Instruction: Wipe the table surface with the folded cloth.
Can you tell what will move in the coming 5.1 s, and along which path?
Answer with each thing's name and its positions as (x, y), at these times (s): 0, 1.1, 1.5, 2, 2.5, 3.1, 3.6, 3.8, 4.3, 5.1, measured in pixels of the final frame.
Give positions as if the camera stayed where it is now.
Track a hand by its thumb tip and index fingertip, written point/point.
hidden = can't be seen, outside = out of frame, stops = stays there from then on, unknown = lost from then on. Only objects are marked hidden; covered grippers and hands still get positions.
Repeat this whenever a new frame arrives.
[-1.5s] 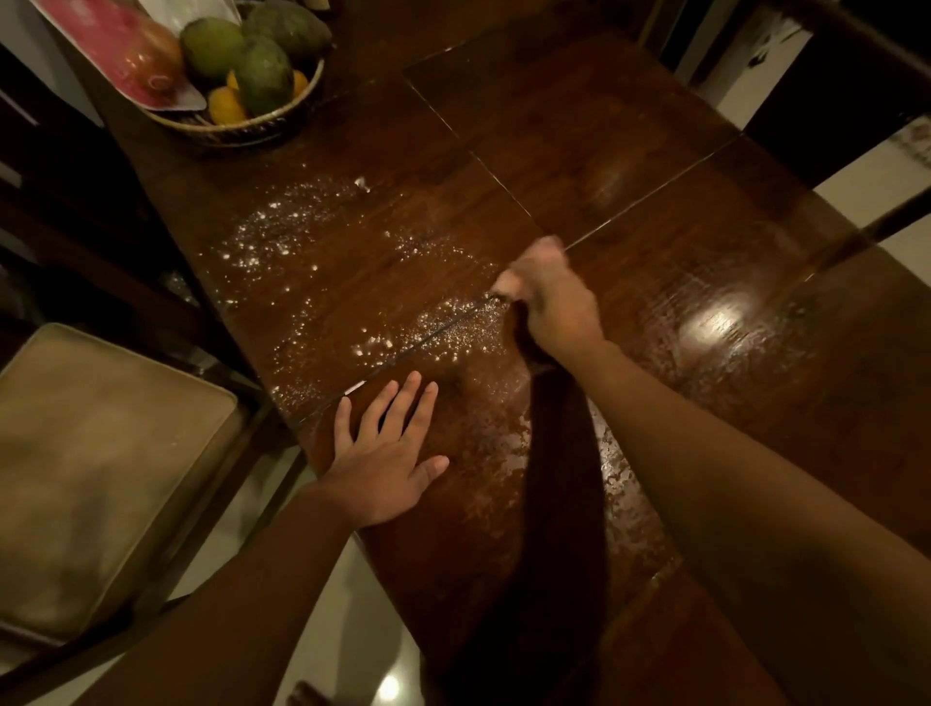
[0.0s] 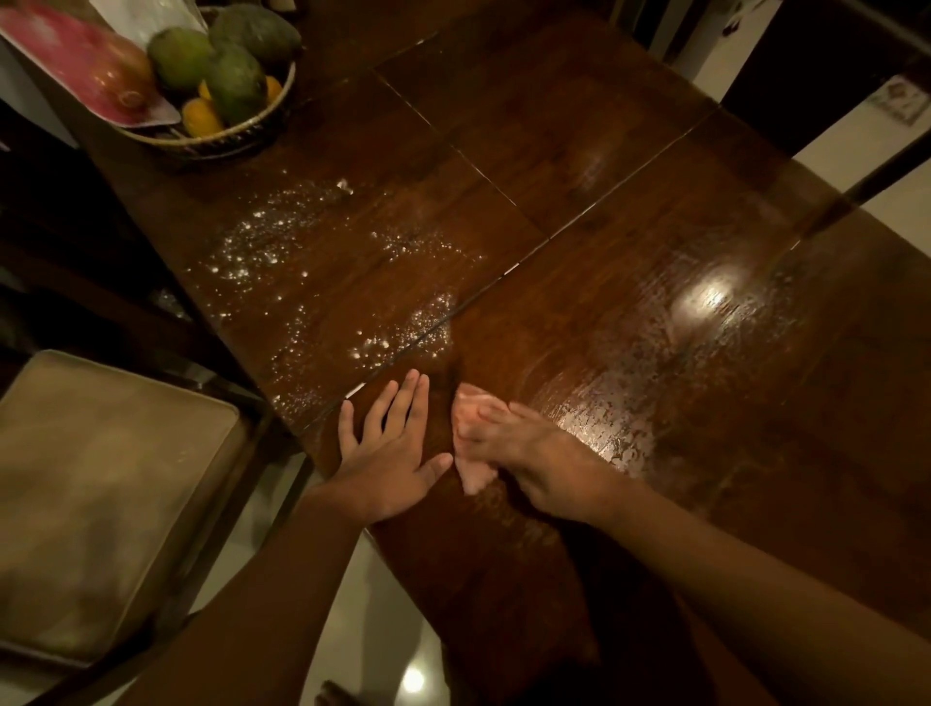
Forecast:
pink cleaning cloth: (477, 434) (525, 352) (487, 211) (427, 160) (475, 100) (374, 102) (392, 149) (401, 242) (453, 350) (368, 323)
left hand: (451, 451)/(421, 375) (456, 427)/(443, 344) (383, 178)/(394, 134) (357, 165)/(375, 125) (361, 163)/(377, 122) (363, 164)/(364, 111) (360, 166)/(345, 98) (358, 172)/(350, 103) (359, 176)/(389, 143) (340, 296)/(354, 253)
right hand: (514, 462)/(462, 444) (528, 377)/(512, 336) (466, 212)/(497, 190) (416, 179)/(432, 144) (476, 123)/(475, 91) (396, 116)/(366, 102) (425, 167)/(384, 139) (426, 253)/(390, 238) (479, 369)/(443, 338) (381, 351)/(356, 310)

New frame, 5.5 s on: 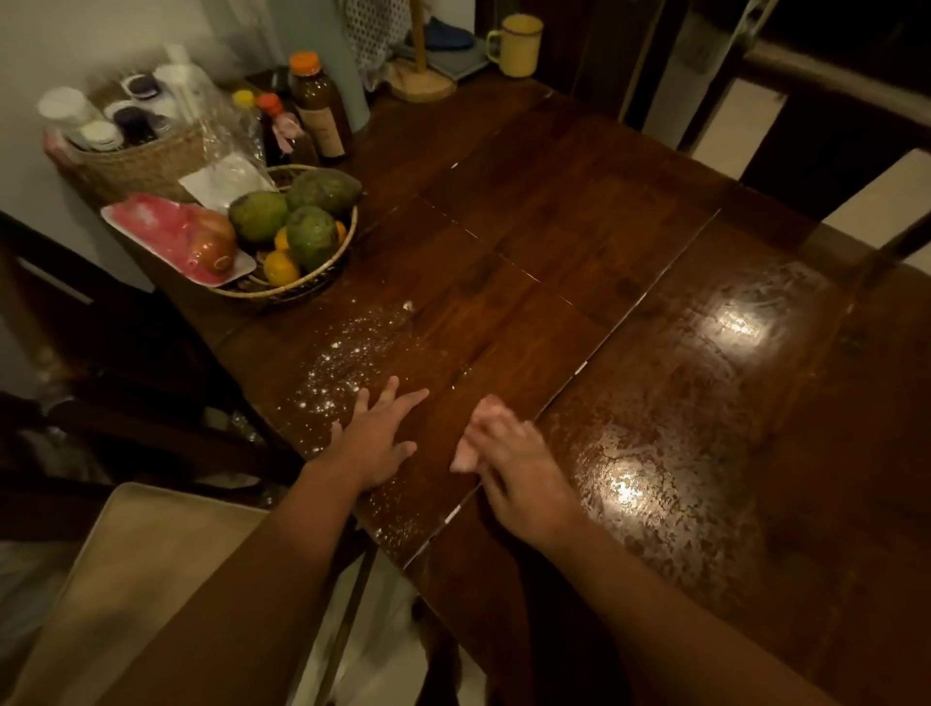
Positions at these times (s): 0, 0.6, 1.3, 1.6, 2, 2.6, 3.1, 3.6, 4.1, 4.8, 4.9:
pink cleaning cloth: (480, 434) (456, 489) (432, 297) (367, 305) (310, 327) (240, 335) (317, 328) (300, 428) (368, 342) (382, 515) (450, 520)
left hand: (412, 442)/(429, 385) (410, 439)/(427, 382) (274, 370)/(272, 329) (273, 365)/(274, 327) (264, 369)/(273, 326) (211, 378)/(190, 335) (243, 362)/(242, 332) (276, 367)/(252, 334) (310, 383)/(278, 342) stops
right hand: (483, 465)/(464, 425) (473, 505)/(438, 481) (431, 310)/(433, 284) (381, 315)/(361, 296) (327, 337)/(301, 322) (258, 346)/(237, 315) (337, 352)/(305, 323) (335, 441)/(290, 428) (370, 369)/(357, 343) (423, 538)/(369, 522) (483, 542)/(437, 528)

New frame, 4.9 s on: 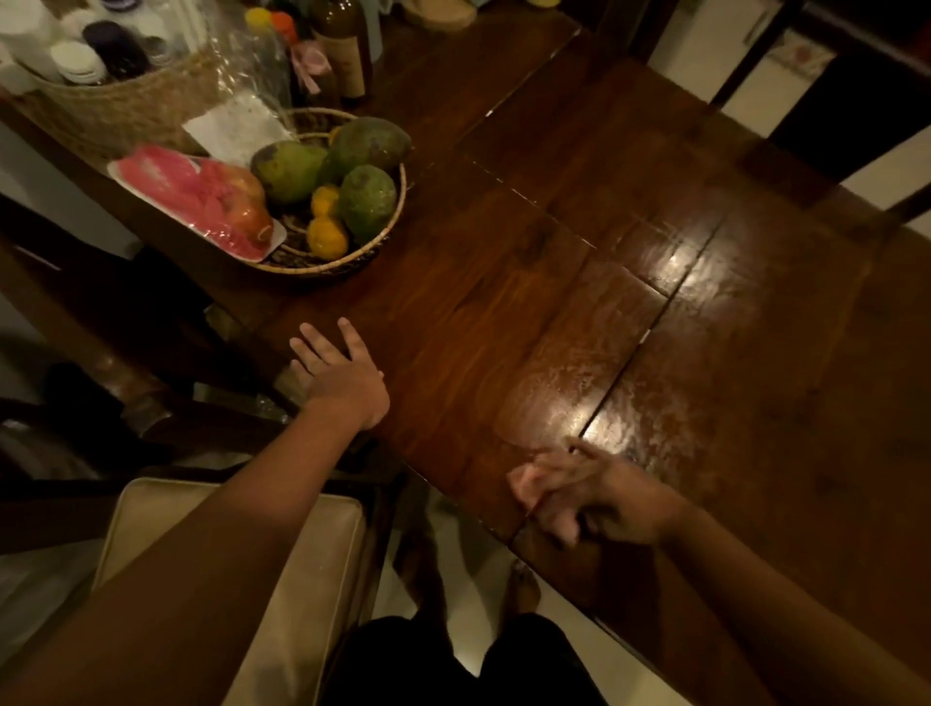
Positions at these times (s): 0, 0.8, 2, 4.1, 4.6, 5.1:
pink cleaning cloth: (541, 492) (597, 425) (523, 110) (385, 72) (396, 43) (462, 84)
left hand: (376, 371)/(334, 320) (534, 340)/(508, 281) (533, 222)/(514, 181) unknown
right hand: (573, 509)/(534, 502) (603, 460)/(583, 418) (527, 126)/(514, 101) (399, 67)/(379, 54) (425, 60)/(388, 38) (496, 101)/(463, 73)

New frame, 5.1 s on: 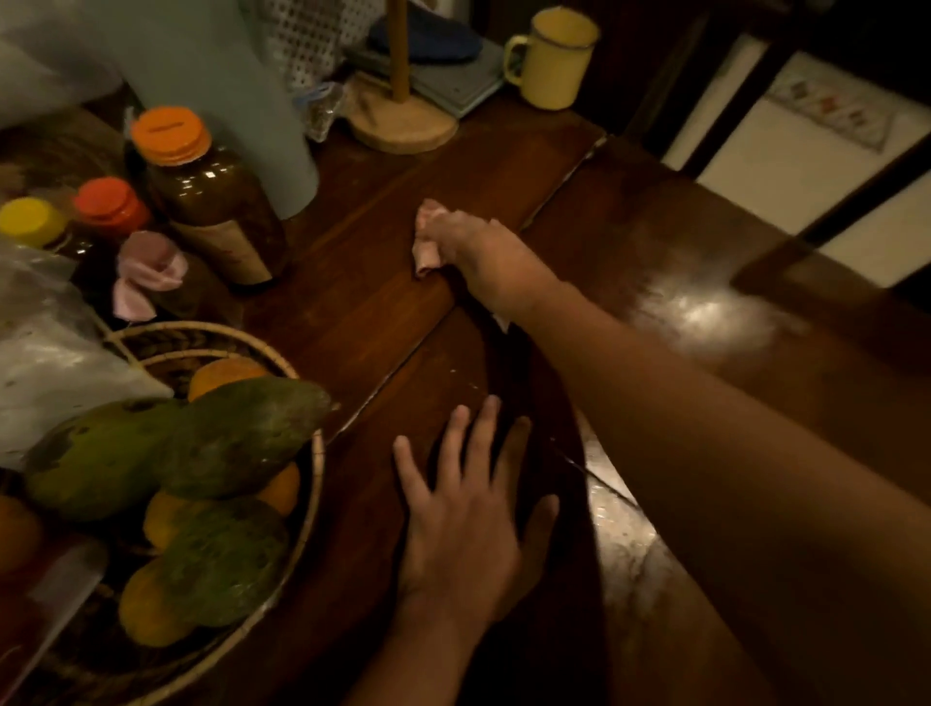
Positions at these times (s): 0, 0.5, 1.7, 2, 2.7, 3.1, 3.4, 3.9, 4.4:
pink cleaning cloth: (429, 237) (654, 411) outside outside outside outside outside outside outside
left hand: (542, 495)/(506, 423) (558, 495)/(515, 423) outside outside outside outside outside outside outside
right hand: (481, 259)/(430, 221) (668, 451)/(643, 399) outside outside outside outside outside outside outside

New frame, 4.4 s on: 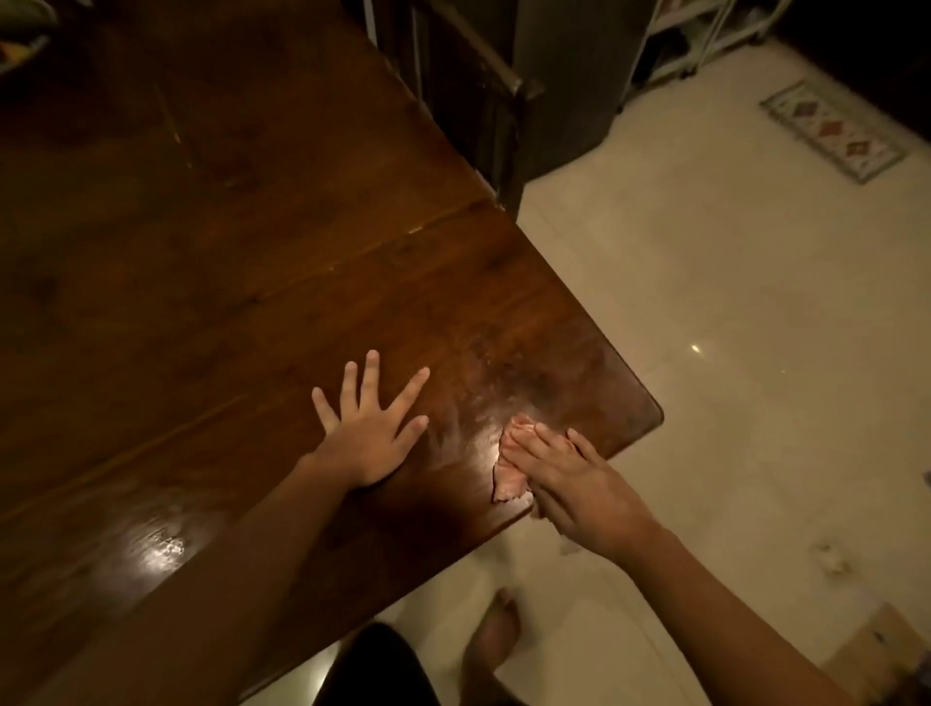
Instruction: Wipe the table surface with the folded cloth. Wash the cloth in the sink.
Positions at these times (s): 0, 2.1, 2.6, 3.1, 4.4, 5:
pink cleaning cloth: (518, 459) hidden hidden (387, 81) outside outside
left hand: (429, 414)/(426, 368) (397, 210)/(362, 197) (376, 157)/(339, 143) (378, 153)/(340, 137) outside outside

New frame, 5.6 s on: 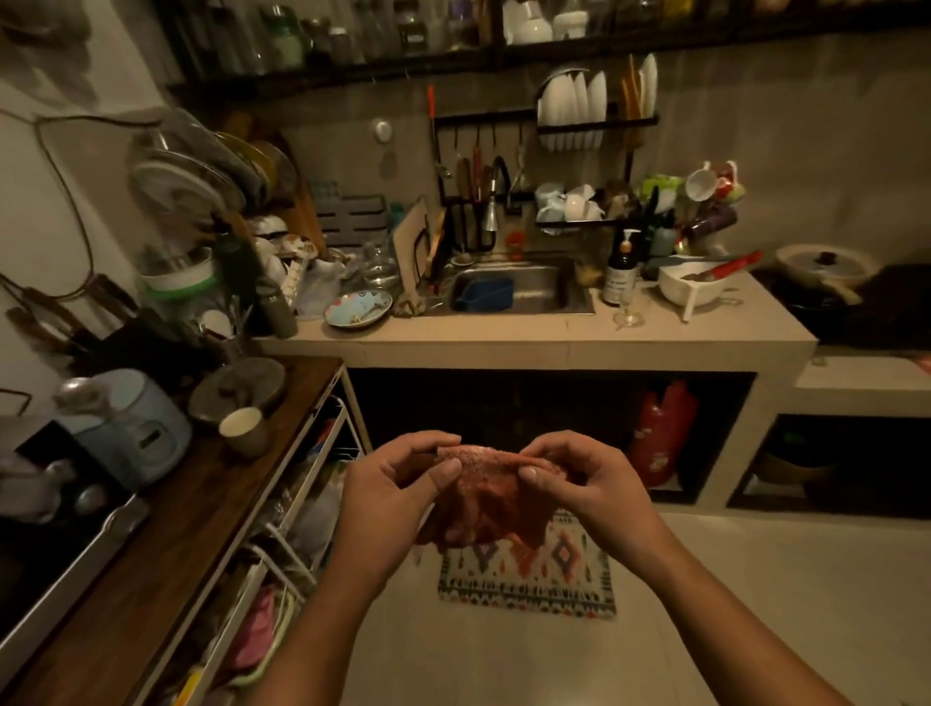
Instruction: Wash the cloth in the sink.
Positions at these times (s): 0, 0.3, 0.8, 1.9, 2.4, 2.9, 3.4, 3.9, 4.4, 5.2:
pink cleaning cloth: (489, 498) (456, 379) (479, 269) (511, 234) (513, 243) (502, 251) (487, 271) stops
faucet lever handle: hidden hidden (514, 198) (514, 198) (515, 197) (498, 181) stops
left hand: (454, 466)/(458, 441) (431, 357)/(431, 341) (466, 253)/(468, 244) (502, 203)/(506, 199) (522, 207)/(525, 206) (511, 220)/(518, 221) (485, 270)/(486, 271) (489, 271)/(490, 272) (489, 271)/(490, 278) (487, 264)/(493, 262)
right hand: (526, 472)/(522, 460) (488, 356)/(482, 346) (496, 266)/(496, 264) (518, 232)/(514, 230) (516, 241)/(516, 243) (501, 246)/(499, 250) (486, 266)/(493, 262) (496, 274)/(493, 273) stops

